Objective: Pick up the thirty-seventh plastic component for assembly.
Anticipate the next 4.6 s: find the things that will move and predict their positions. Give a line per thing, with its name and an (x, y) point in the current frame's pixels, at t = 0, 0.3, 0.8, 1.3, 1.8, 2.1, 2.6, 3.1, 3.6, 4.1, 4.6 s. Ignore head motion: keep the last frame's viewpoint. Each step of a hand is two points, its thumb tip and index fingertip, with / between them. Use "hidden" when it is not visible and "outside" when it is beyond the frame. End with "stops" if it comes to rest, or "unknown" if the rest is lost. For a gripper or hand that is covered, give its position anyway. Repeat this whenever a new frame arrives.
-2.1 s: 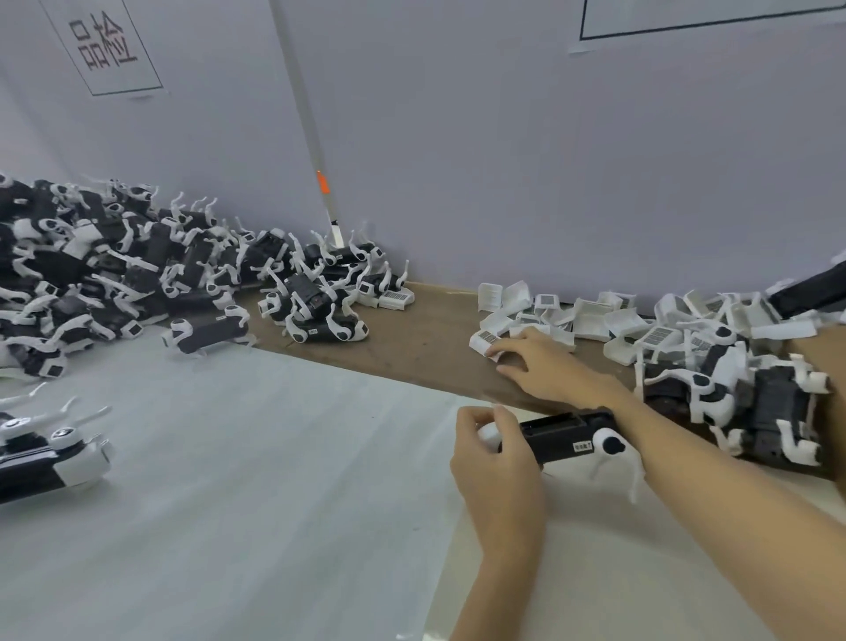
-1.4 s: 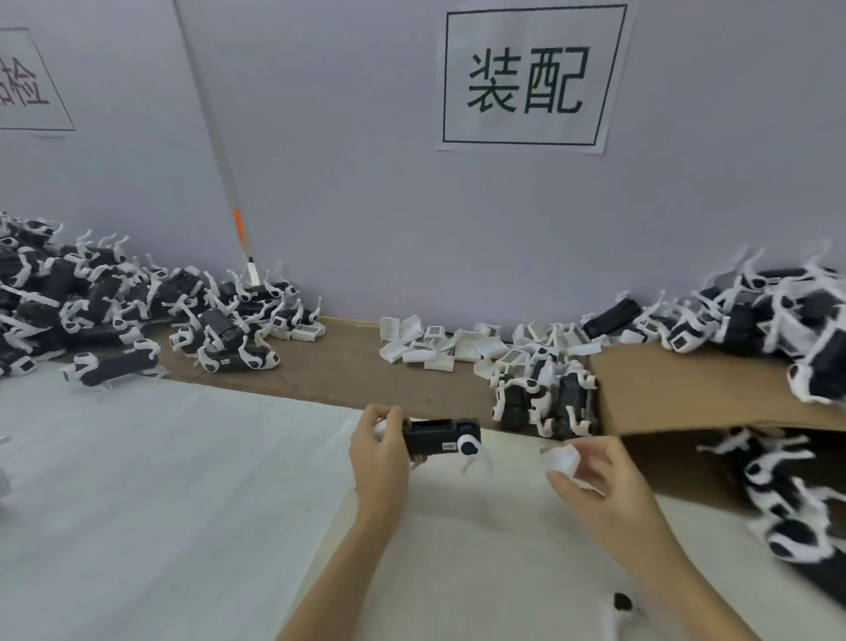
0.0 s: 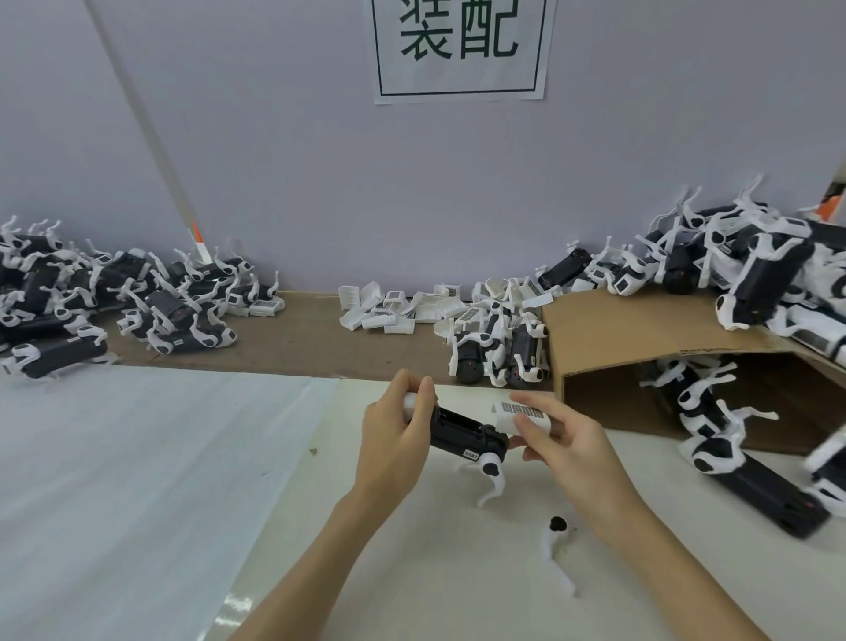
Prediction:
black and white robot dog: (459, 434) (463, 436) (461, 438) (462, 441) (463, 436) (481, 419) (484, 421) (493, 444) (491, 420) (484, 430) (476, 425)
white vented plastic cover: (521, 418) (498, 405) (469, 409) (464, 416) (463, 419) (493, 408) (494, 411) (504, 436) (500, 427) (491, 439) (487, 422)
left hand: (428, 380)/(428, 409) (426, 375)/(431, 410) (426, 375)/(427, 409) (430, 375)/(436, 406) (449, 378)/(441, 398) (491, 422)/(470, 389) (488, 422)/(469, 397) (475, 453)/(475, 414) (474, 435)/(466, 396) (470, 427)/(474, 405) (470, 389)/(466, 413)
right hand: (516, 415)/(512, 390) (515, 405)/(501, 378) (481, 428)/(477, 389) (480, 438)/(467, 393) (467, 464)/(465, 400) (482, 442)/(491, 383) (477, 444)/(483, 391) (511, 423)/(486, 433) (489, 451)/(498, 414) (485, 447)/(483, 418) (474, 454)/(477, 397)

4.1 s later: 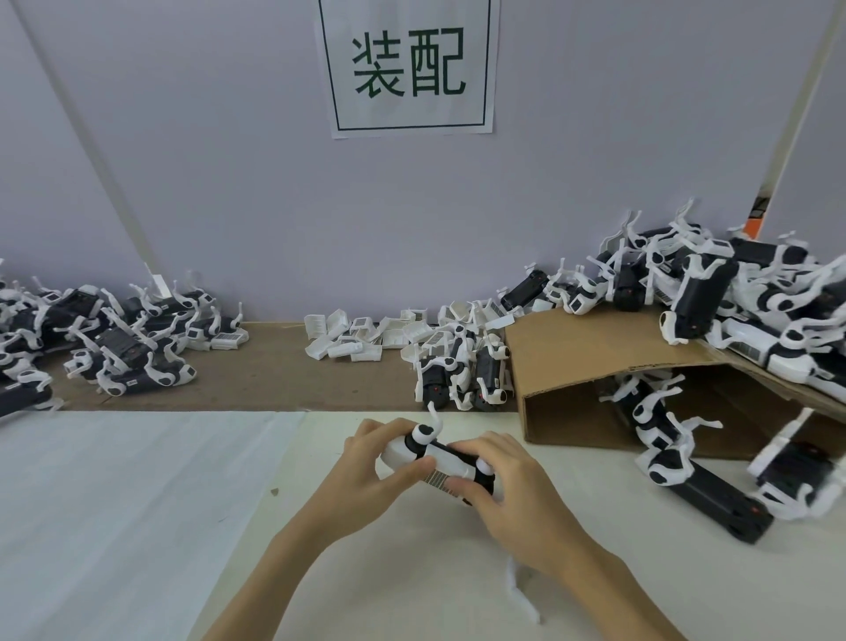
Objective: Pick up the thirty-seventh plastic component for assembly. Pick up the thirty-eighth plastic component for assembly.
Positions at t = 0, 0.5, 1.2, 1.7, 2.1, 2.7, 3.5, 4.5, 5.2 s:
black and white robot dog: (442, 460) (436, 452) (446, 444) (447, 443) (448, 444) (457, 469) (744, 232) stops
white vented plastic cover: (447, 469) (440, 454) (453, 435) (458, 435) (452, 440) (468, 463) hidden hidden hidden
black and white robot dog: (147, 378) (147, 378) (147, 378) (147, 378) (147, 378) (147, 378) (147, 378) (155, 371) (339, 439)
black and white robot dog: (122, 346) (122, 346) (122, 346) (122, 346) (122, 346) (122, 346) (122, 346) (127, 340) (380, 394)
left hand: (431, 456)/(435, 434) (429, 418)/(427, 442) (408, 392)/(391, 447) (462, 445)/(445, 443) (432, 427)/(435, 425) (481, 505)/(447, 434) (364, 428)/(362, 436) (193, 374)/(163, 351) (360, 463)/(364, 430)
right hand: (447, 475)/(445, 446) (436, 484)/(437, 426) (454, 461)/(456, 423) (449, 468)/(450, 425) (457, 453)/(451, 423) (451, 491)/(448, 433) (502, 355)/(475, 365) (434, 434)/(392, 441) (450, 423)/(426, 424)

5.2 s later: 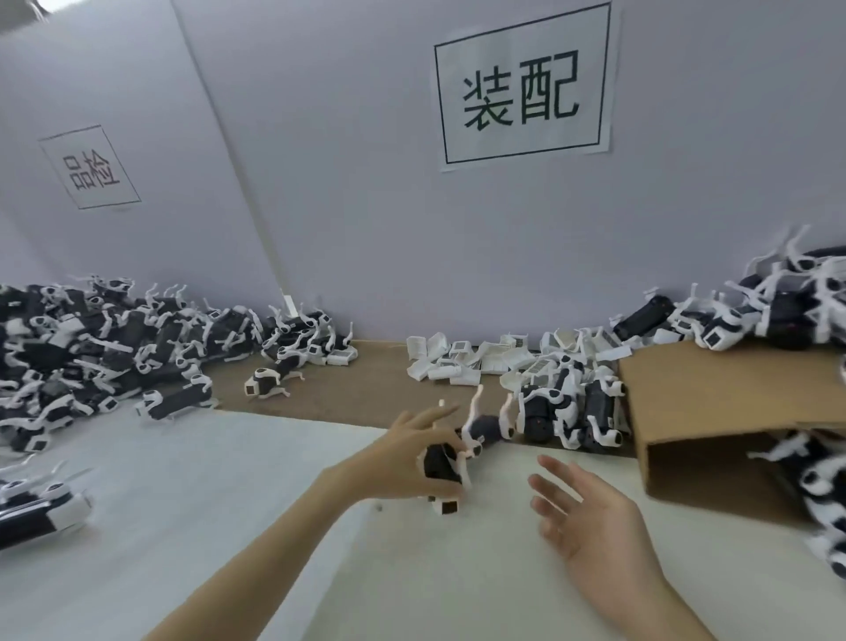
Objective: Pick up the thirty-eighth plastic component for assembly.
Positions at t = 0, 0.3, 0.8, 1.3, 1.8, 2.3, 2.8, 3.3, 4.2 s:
black and white robot dog: (444, 469) (503, 499) (458, 452) (548, 499) (566, 514) (543, 488) (553, 501) (557, 516) (555, 501)
black and white robot dog: (486, 428) (532, 464) (511, 448) stops
left hand: (461, 494)/(465, 459) (546, 510)/(503, 436) (439, 436)/(430, 414) (516, 471)/(510, 450) (530, 521)/(539, 449) (511, 453)/(510, 455) (538, 507)/(531, 438) (495, 458)/(535, 441) (527, 458)/(514, 430)
right hand: (559, 465)/(531, 462) (583, 482)/(573, 461) (549, 467)/(532, 463) (568, 452)/(548, 450) (586, 472)/(548, 485) (544, 486)/(547, 433) (541, 512)/(544, 446) (525, 519)/(535, 460) (571, 461)/(561, 464)

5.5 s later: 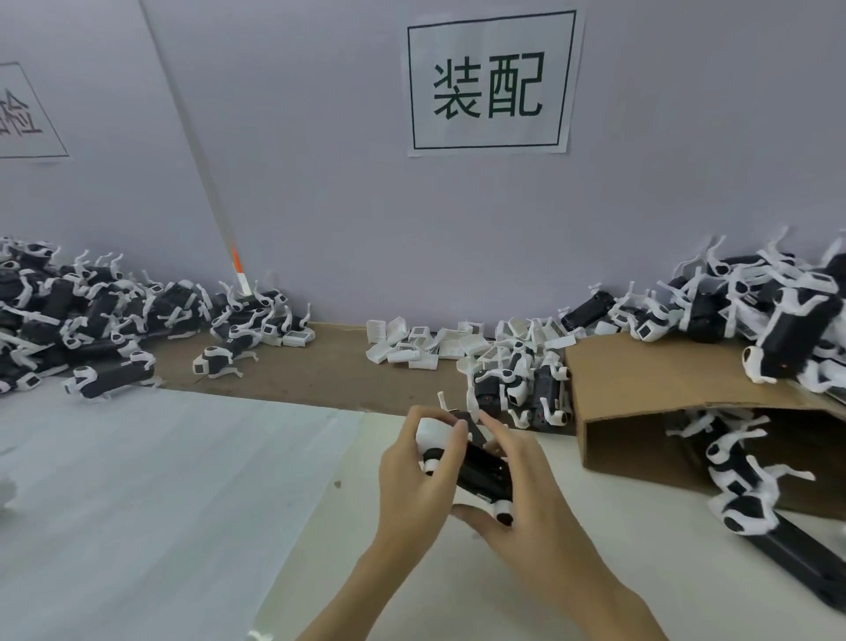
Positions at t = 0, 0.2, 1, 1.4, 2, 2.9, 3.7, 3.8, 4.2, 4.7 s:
black and white robot dog: (469, 465) (393, 435) (394, 434) (417, 447) (456, 464) (458, 453) (477, 443) (476, 444) (477, 458) (478, 461)
white vented plastic cover: (403, 355) (403, 355) (393, 352) (460, 396) (459, 450) (474, 453) (485, 457) (484, 458) (488, 467) (491, 471)
left hand: (462, 423)/(460, 428) (370, 409)/(382, 422) (366, 413)/(374, 422) (401, 413)/(399, 436) (424, 413)/(441, 442) (462, 425)/(452, 444) (477, 465)/(466, 425) (474, 466)/(465, 428) (481, 470)/(471, 441) (480, 468)/(469, 437)
right hand: (456, 502)/(481, 414) (462, 431)/(459, 399) (398, 355)/(403, 356) (464, 385)/(454, 370) (460, 465)/(461, 420) (459, 480)/(473, 428) (489, 468)/(497, 429) (486, 472)/(496, 433) (476, 483)/(487, 437) (472, 487)/(482, 448)

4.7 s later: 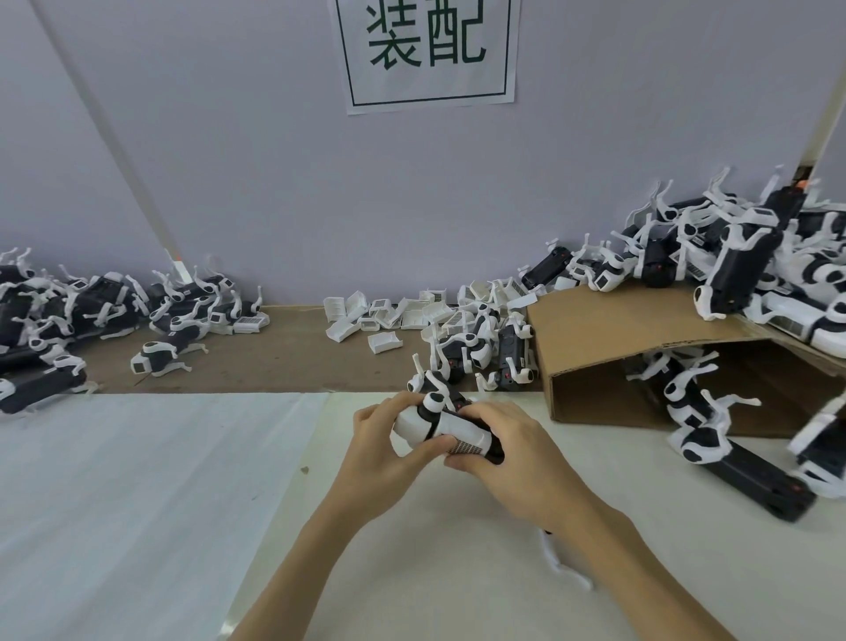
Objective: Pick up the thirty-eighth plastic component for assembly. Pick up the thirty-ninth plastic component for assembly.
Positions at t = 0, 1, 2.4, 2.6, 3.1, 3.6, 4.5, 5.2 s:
black and white robot dog: (448, 428) (451, 421) (433, 421) (437, 410) (731, 247) stops
black and white robot dog: (443, 390) (443, 390) (443, 390) (443, 390) (443, 390) (442, 393) (450, 422) (441, 415)
white vented plastic cover: (461, 436) (461, 415) (450, 422) (449, 406) hidden hidden hidden hidden
left hand: (450, 435)/(437, 405) (453, 428)/(431, 392) (437, 403)/(413, 405) (415, 397)/(412, 388) (443, 428)/(447, 427) (404, 436)/(412, 418) (432, 406)/(437, 405) (417, 424)/(423, 407)
right hand: (444, 455)/(452, 414) (454, 441)/(461, 409) (440, 454)/(443, 411) (452, 425)/(455, 411) (557, 304)/(539, 319) (448, 399)/(471, 390) (481, 426)/(482, 404) (500, 400)/(481, 377)

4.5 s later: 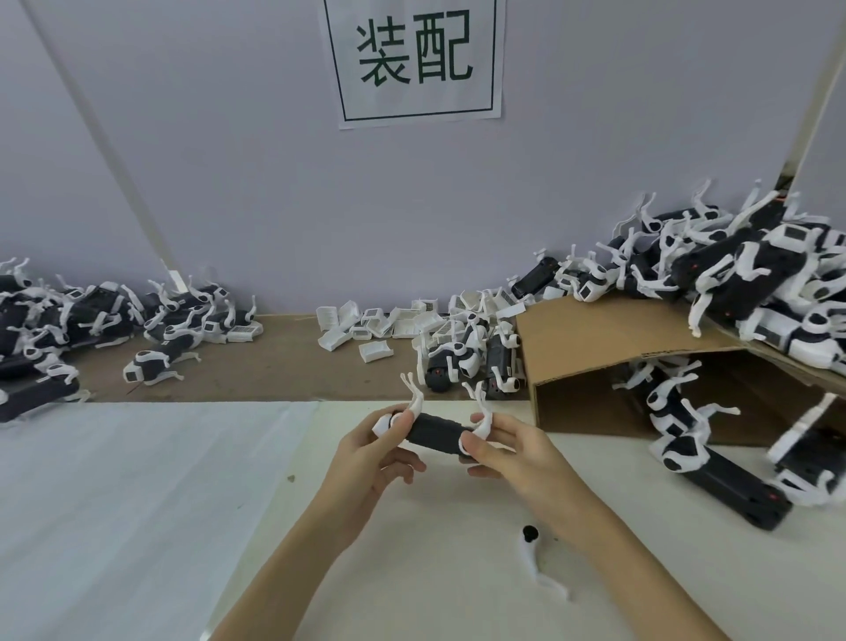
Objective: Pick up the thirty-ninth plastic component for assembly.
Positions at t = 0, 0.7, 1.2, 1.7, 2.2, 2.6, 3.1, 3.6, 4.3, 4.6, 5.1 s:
black and white robot dog: (434, 431) (421, 424) (406, 450) (420, 458) (436, 439) (402, 438) (374, 451) (315, 409) (319, 407) (345, 425) (398, 465)
white vented plastic cover: (375, 350) (375, 350) (375, 350) (375, 350) (375, 350) (375, 350) (375, 350) (375, 350) (378, 344) (458, 413) (427, 439)
left hand: (414, 415)/(421, 414) (400, 432)/(407, 416) (351, 387)/(392, 414) (410, 425)/(429, 414) (396, 406)/(433, 388) (397, 393)/(396, 420) (328, 383)/(372, 424) (323, 388)/(327, 411) (327, 398)/(335, 425) (336, 399)/(342, 426) (386, 399)/(395, 422)
right hand: (462, 435)/(465, 413) (480, 410)/(463, 386) (432, 470)/(431, 417) (423, 480)/(419, 438) (449, 460)/(443, 417) (433, 450)/(442, 413) (411, 488)/(411, 411) (371, 344)/(365, 355) (368, 358)/(372, 332) (436, 422)/(439, 393) (423, 450)/(415, 406)

